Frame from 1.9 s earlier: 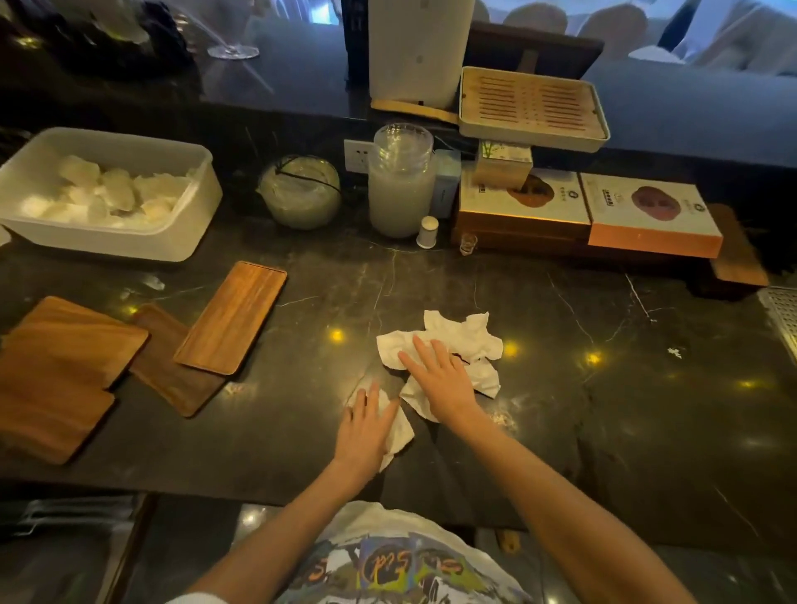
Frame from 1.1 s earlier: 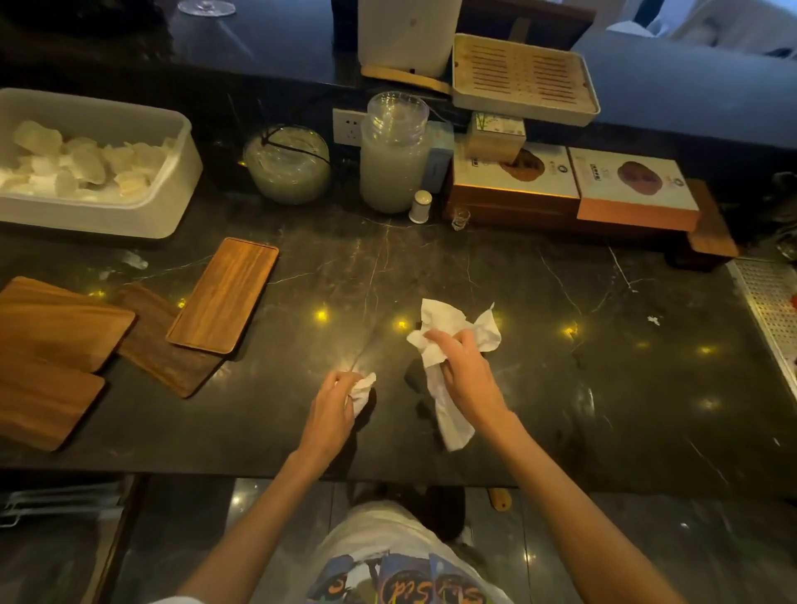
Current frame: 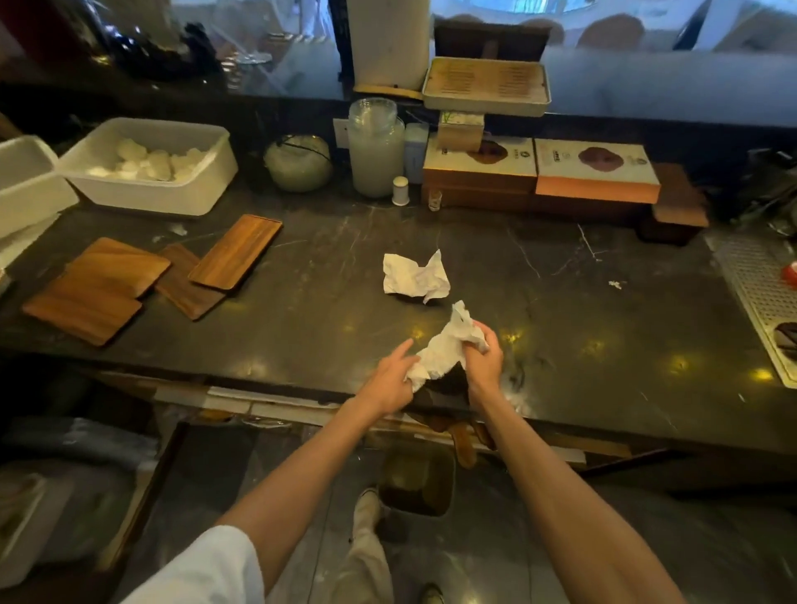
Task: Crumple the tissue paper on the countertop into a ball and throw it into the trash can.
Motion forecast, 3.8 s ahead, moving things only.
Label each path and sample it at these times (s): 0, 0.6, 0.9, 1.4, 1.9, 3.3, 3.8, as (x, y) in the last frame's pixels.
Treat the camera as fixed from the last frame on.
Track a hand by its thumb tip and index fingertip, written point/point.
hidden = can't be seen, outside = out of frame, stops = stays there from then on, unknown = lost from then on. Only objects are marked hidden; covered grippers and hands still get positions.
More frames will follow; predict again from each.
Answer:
white tissue paper: (412, 376) (402, 304) (419, 309) (420, 378) (358, 438) (399, 475) (399, 477)
white tissue paper: (468, 329) (508, 283) (526, 264) (515, 310) (432, 406) (421, 486) (418, 492)
white tissue paper: (438, 355) (492, 333) (498, 292) (503, 278) (493, 286) stops
left hand: (409, 384)/(420, 356) (397, 322)/(406, 304) (412, 326)/(420, 308) (402, 388)/(401, 364) (357, 443)/(354, 418) (400, 477)/(404, 472) (400, 490)/(403, 476)
right hand: (464, 335)/(471, 323) (500, 287)/(516, 274) (512, 268)/(532, 254) (518, 310)/(510, 299) (442, 426)/(433, 395) (426, 495)/(427, 476) (409, 496)/(414, 479)

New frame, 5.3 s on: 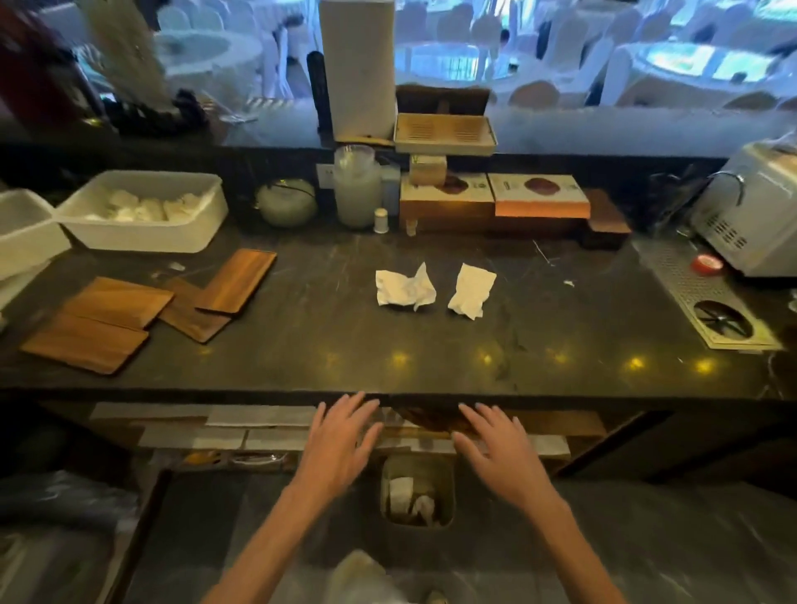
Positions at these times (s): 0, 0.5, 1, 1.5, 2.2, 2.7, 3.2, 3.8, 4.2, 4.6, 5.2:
white tissue paper: (406, 288) (406, 288) (405, 283) (402, 304) (386, 324) (352, 359) (372, 413) (399, 493) (375, 495) (396, 513) (404, 497)
white tissue paper: (472, 290) (472, 290) (469, 282) (468, 301) (414, 306) (414, 371) (446, 456) (484, 545) (448, 524) (436, 518) (425, 494)
left hand: (378, 425)/(379, 398) (401, 309)/(401, 305) (413, 287)/(413, 278) (423, 300)/(421, 293) (397, 322)/(394, 315) (343, 364)/(351, 354) (374, 426)/(383, 418) (381, 505)/(403, 500) (363, 505)/(370, 501) (385, 524)/(396, 510) (398, 511)/(403, 498)
right hand: (457, 433)/(461, 401) (470, 335)/(475, 322) (467, 285)/(469, 273) (471, 302)/(467, 292) (434, 297)/(427, 290) (423, 369)/(412, 364) (462, 462)/(457, 441) (506, 557)/(490, 537) (464, 549)/(445, 524) (440, 529)/(435, 516) (421, 514)/(424, 503)

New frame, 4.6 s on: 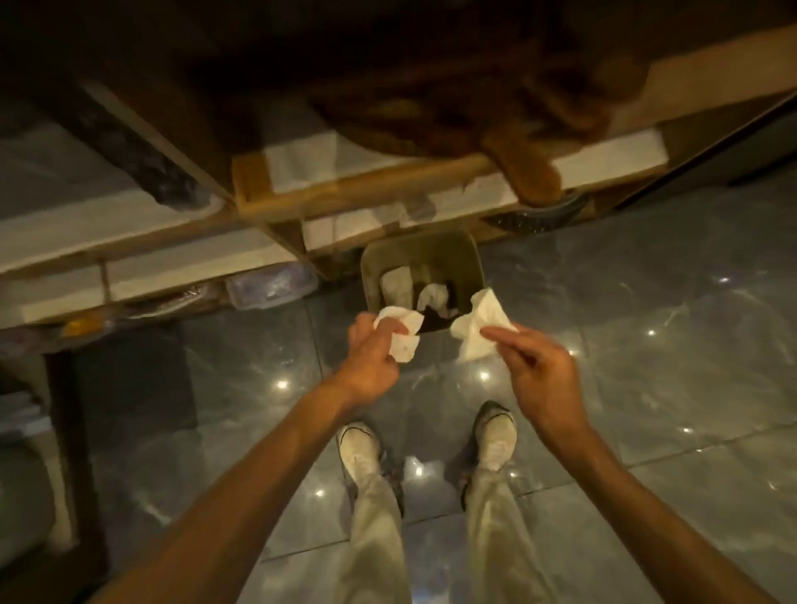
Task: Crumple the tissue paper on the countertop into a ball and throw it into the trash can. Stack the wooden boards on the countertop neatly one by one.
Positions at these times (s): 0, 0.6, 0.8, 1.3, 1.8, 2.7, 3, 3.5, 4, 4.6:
white tissue paper: (401, 333) (405, 295) (407, 295) (398, 290) (398, 290) (398, 290) (398, 290) hidden hidden hidden
white tissue paper: (481, 326) (436, 284) (433, 276) (433, 292) (433, 292) (433, 292) (433, 292) hidden hidden hidden
left hand: (387, 361)/(401, 331) (401, 317)/(405, 298) (402, 312)/(412, 294) (408, 316)/(414, 287) (394, 400)/(378, 339) unknown
right hand: (499, 349)/(484, 330) (436, 313)/(437, 296) (433, 311)/(429, 291) (460, 318)/(459, 300) (599, 376)/(594, 258) unknown

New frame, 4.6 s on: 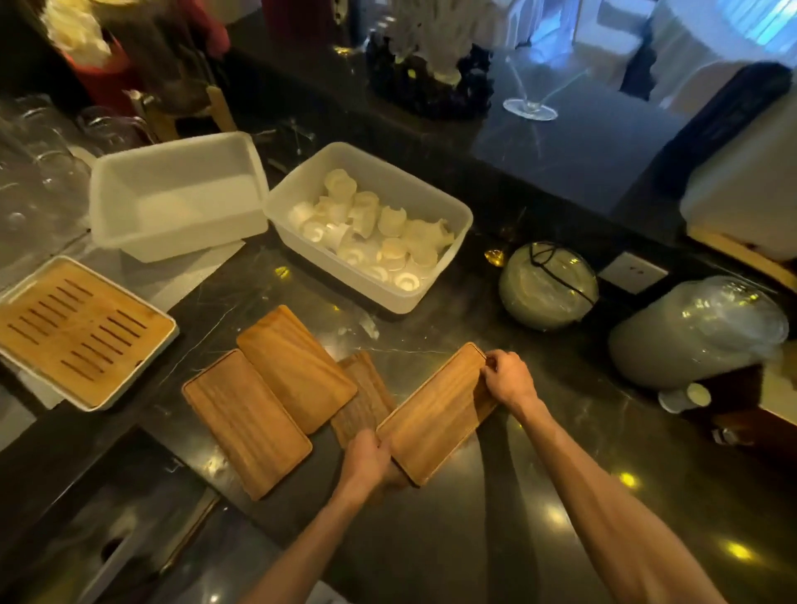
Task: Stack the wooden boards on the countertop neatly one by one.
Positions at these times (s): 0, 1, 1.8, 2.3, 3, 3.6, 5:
reddish wooden board: (440, 412) outside outside stops
golden diagonal-grain wooden board: (296, 367) (296, 367) (296, 367) (296, 367) (296, 367) (298, 367) (380, 414)
left hand: (389, 438)/(386, 450) (557, 590)/(555, 563) outside/(564, 603) outside/(565, 600) (371, 481)/(367, 446) (247, 322)/(247, 320) (320, 374)/(323, 338)
right hand: (484, 367)/(488, 356) outside outside outside (442, 509)/(447, 469) (312, 399)/(331, 375) (426, 491)/(437, 466)

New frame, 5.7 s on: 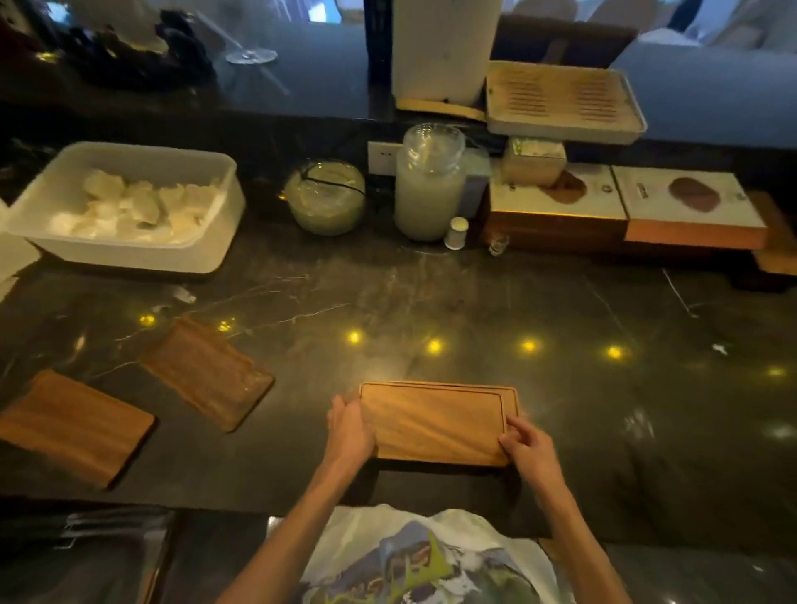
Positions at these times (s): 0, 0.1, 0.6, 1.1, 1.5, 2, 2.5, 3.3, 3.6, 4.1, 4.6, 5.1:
golden diagonal-grain wooden board: (435, 426) (446, 426) (449, 421) (451, 421) (450, 420) (449, 419) (449, 419) (477, 418) stops
dark brown wooden board: (208, 374) (208, 374) (208, 374) (208, 374) (208, 374) (208, 374) (208, 374) (208, 374) (203, 368) (206, 368) (175, 333) (320, 381)
left hand: (371, 420)/(369, 398) (383, 424)/(382, 398) (397, 422)/(385, 393) (398, 417)/(391, 391) (386, 418)/(385, 382) (387, 412)/(383, 389) (387, 405)/(385, 395) (183, 363)/(170, 361) (151, 327)/(149, 326) (152, 343)/(162, 333) (75, 315)/(117, 327) (247, 370)/(242, 339)
right hand: (503, 436)/(507, 415) (515, 437)/(521, 416) (527, 431)/(523, 406) (529, 437)/(521, 407) (525, 436)/(518, 409) (521, 431)/(522, 408) (519, 420)/(523, 405) (271, 387)/(287, 362) (251, 388)/(258, 385) (259, 388)/(259, 380) (263, 332)/(267, 306) (399, 401)/(409, 383)

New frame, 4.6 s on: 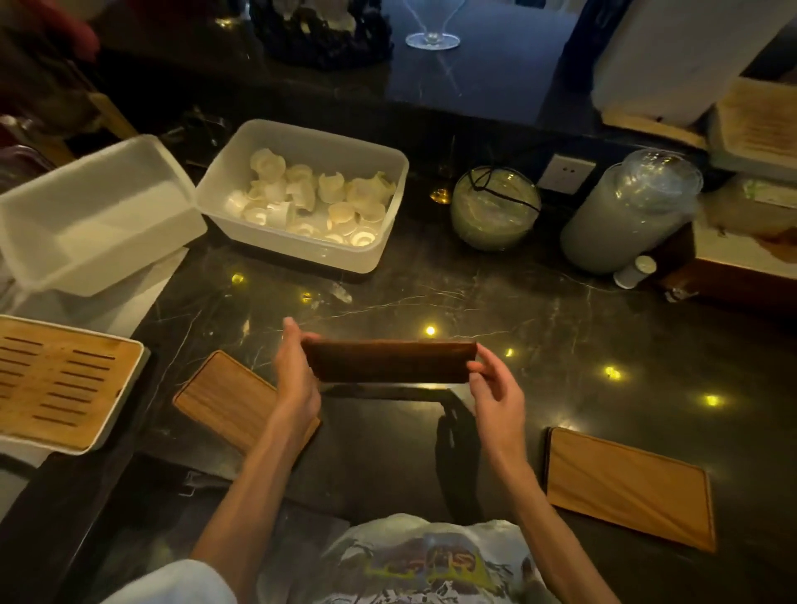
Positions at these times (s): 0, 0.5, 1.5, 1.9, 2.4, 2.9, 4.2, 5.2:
dark brown wooden board: (390, 361) (499, 423) (573, 466) (564, 461) (561, 459) (559, 456) (635, 473) (635, 473)
medium brown wooden board: (243, 406) (243, 406) (243, 406) (243, 406) (243, 406) (243, 406) (263, 413) (519, 452)
left hand: (292, 323)/(322, 338) (454, 411)/(445, 374) (566, 456)/(556, 422) (565, 463)/(555, 428) (573, 471)/(563, 444) (589, 478)/(582, 455) (193, 383)/(196, 371) (451, 437)/(451, 422)
right hand: (476, 375)/(479, 345) (612, 477)/(620, 456) (726, 525)/(708, 506) (714, 521)/(718, 483) (727, 503)/(739, 486) (716, 502)/(716, 483) (298, 430)/(310, 417) (604, 491)/(617, 449)

